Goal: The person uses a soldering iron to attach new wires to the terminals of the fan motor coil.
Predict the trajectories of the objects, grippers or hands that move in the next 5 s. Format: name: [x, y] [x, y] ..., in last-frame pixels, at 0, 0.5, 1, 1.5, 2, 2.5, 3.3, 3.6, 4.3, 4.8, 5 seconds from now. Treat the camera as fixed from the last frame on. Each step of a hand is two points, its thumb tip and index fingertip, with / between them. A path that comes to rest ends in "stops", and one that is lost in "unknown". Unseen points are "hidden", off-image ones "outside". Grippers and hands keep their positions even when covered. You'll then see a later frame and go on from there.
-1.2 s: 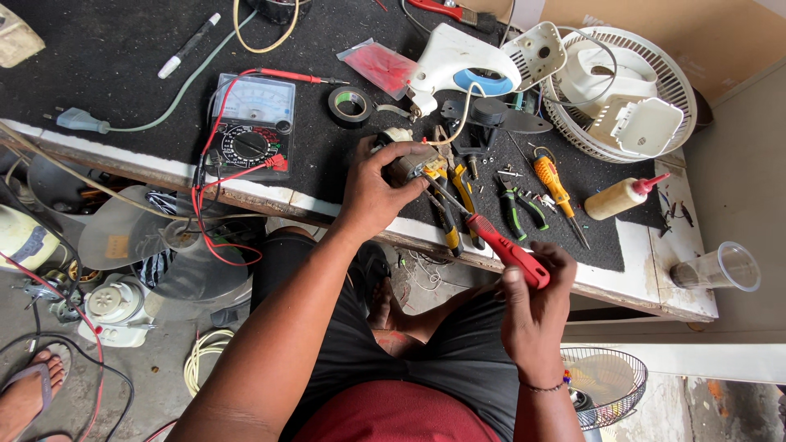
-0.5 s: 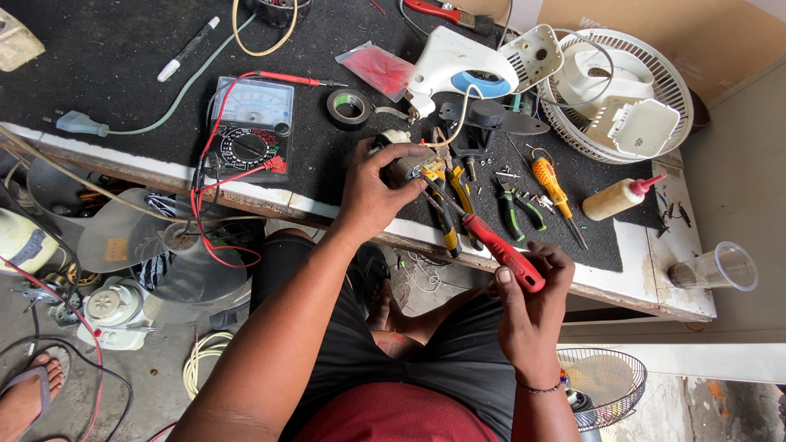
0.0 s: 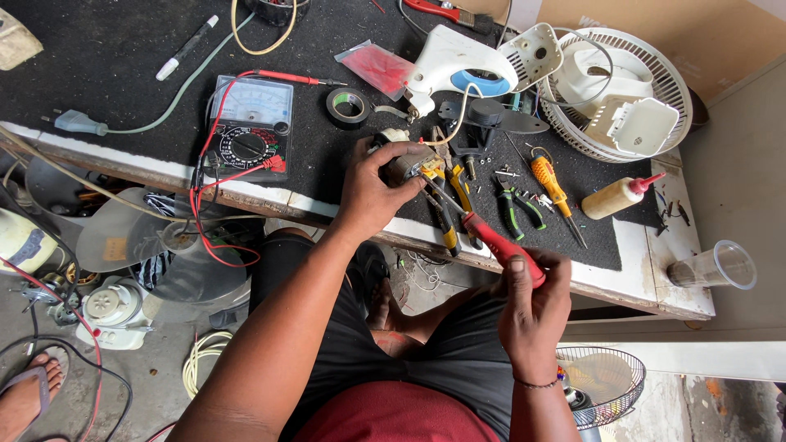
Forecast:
right hand: [520, 260]/[527, 261] [515, 265]/[534, 247] [517, 257]/[516, 269] [508, 266]/[534, 247] [519, 253]/[524, 262] [509, 266]/[535, 249] [518, 254]/[516, 268] [519, 255]/[519, 265] [515, 261]/[524, 254] [527, 250]/[512, 269] [514, 265]/[532, 249]

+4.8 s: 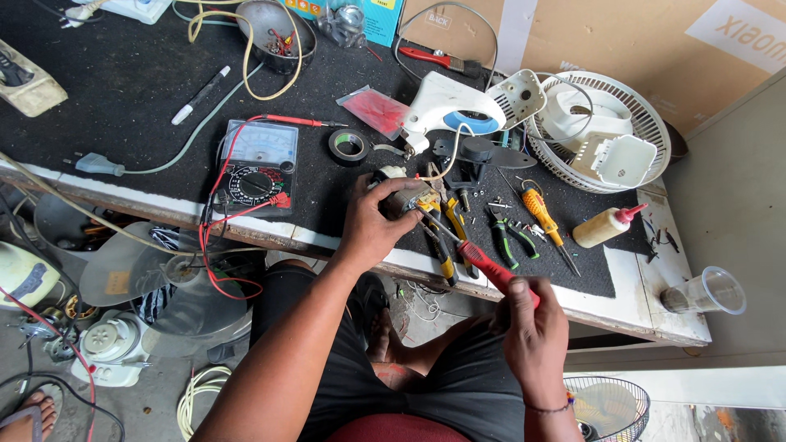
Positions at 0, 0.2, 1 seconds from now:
right hand: [519, 281]/[506, 299] [508, 296]/[524, 279] [503, 296]/[518, 275]

